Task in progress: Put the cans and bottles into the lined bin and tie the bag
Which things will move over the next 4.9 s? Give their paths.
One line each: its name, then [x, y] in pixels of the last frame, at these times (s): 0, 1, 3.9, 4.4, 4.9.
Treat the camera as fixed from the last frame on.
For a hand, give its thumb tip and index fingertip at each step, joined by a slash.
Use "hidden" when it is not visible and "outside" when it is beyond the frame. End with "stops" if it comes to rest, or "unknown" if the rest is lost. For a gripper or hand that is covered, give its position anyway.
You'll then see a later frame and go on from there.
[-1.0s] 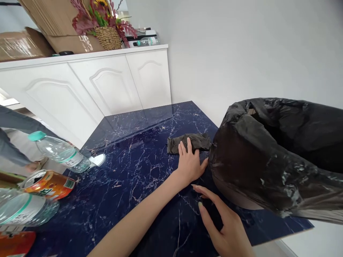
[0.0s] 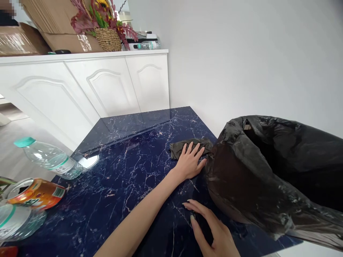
folded black trash bag: [191, 148] [190, 170] stops
mauve plastic waste bin: [268, 187] [268, 187] hidden hidden [137, 197]
black bin liner bag: [276, 175] [276, 175] hidden hidden [135, 187]
clear bottle with teal cap: [52, 159] [52, 159] [52, 159] [52, 159] [53, 171]
left hand: [205, 161]/[205, 149] [121, 220]/[123, 197] [99, 256]/[94, 230] [49, 239]/[65, 217] [25, 156]/[28, 147]
right hand: [193, 218]/[187, 202] [190, 226]/[186, 215] unknown

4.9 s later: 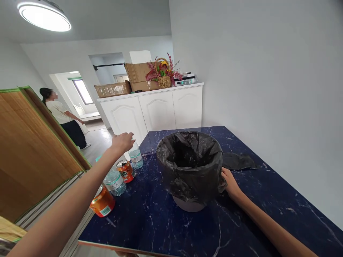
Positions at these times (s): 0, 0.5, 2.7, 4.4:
clear bottle with teal cap: [135, 154] [148, 106] hidden hidden
clear bottle with teal cap: [114, 181] [114, 181] [90, 150] [201, 164]
orange soda can: [126, 171] [126, 171] [126, 171] [131, 154]
left hand: [134, 139]/[133, 136] [137, 98]/[133, 89] [85, 141]/[86, 135] [130, 152]/[127, 144]
right hand: [213, 169]/[213, 176] [213, 170]/[212, 178] [211, 176]/[206, 176] [212, 175]/[210, 178]

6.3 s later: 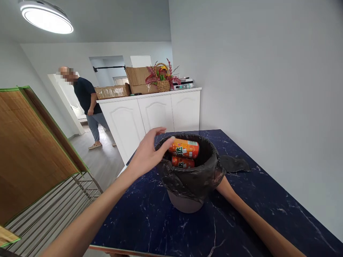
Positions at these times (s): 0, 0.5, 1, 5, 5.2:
black bin liner bag: [189, 175] [189, 175] [182, 163] [98, 235] [107, 244]
left hand: [172, 139]/[167, 132] [153, 156]/[158, 177] [149, 134]/[147, 135] [36, 189]/[48, 179] [42, 204]/[59, 198]

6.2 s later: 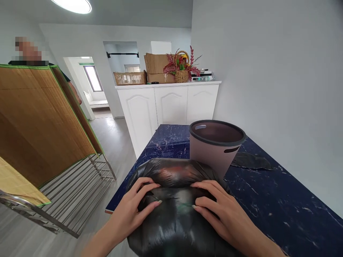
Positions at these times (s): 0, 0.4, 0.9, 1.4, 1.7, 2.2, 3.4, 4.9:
black bin liner bag: [176, 207] [174, 207] [174, 208] [176, 208] [176, 208] [178, 212] [181, 214] [176, 208]
left hand: [155, 201]/[160, 188] [164, 217]/[160, 178] [166, 228]/[160, 178] [141, 177]/[144, 173] [148, 177]/[151, 176] [190, 191]/[187, 179] [186, 207]/[198, 180] [173, 170]/[174, 161]
right hand: [198, 208]/[195, 211] [195, 213]/[196, 217] [196, 214]/[199, 222] [211, 186]/[205, 197] [201, 168]/[191, 176] [179, 189]/[168, 186] [159, 176]/[152, 181] [183, 176]/[170, 164]

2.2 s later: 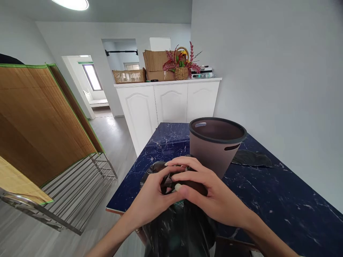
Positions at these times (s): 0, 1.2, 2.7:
left hand: [190, 190]/[187, 178] [186, 206]/[198, 178] [173, 168]/[173, 159]
right hand: [178, 188]/[167, 185] [158, 175]/[152, 180] [183, 174]/[169, 162]

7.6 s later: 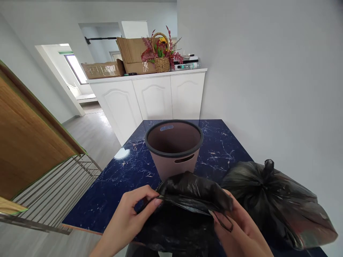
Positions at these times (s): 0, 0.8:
folded black trash bag: [189, 203] [141, 206]
left hand: [161, 196]/[158, 209] [94, 194]/[99, 206]
right hand: [213, 201]/[208, 200] [131, 247]/[125, 229]

